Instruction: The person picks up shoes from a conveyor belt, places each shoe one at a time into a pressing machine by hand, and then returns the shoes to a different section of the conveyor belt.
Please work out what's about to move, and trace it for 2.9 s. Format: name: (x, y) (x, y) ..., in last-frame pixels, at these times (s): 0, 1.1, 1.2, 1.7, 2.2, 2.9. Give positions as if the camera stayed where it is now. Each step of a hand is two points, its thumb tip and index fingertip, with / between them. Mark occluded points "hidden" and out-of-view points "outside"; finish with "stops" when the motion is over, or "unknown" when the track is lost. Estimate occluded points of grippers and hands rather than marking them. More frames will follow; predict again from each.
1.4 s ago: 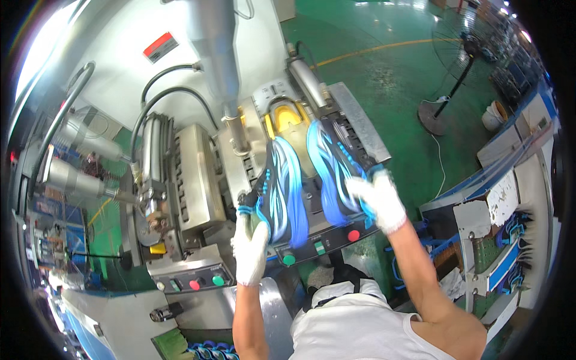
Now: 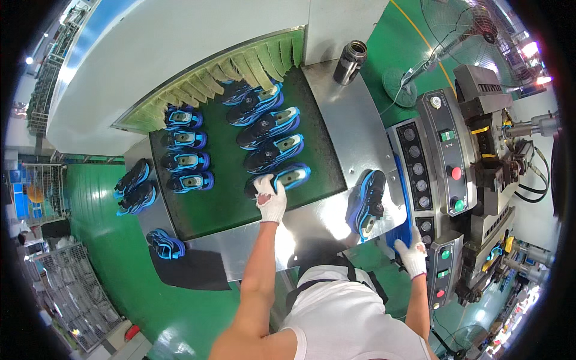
black and blue sneaker: (279, 180) (321, 166) stops
black and blue sneaker: (400, 220) (470, 248) (474, 248) (477, 246) (460, 254) (461, 247)
left hand: (277, 181)/(271, 177) (454, 180)/(462, 161) (459, 181)/(467, 165) (379, 187)/(375, 169) (368, 216)/(376, 197) (424, 199)/(434, 184)
right hand: (398, 244)/(415, 227) (464, 268)/(465, 254) (468, 267)/(471, 250) (472, 272)/(472, 246) (460, 283)/(456, 274) (456, 271)/(455, 267)

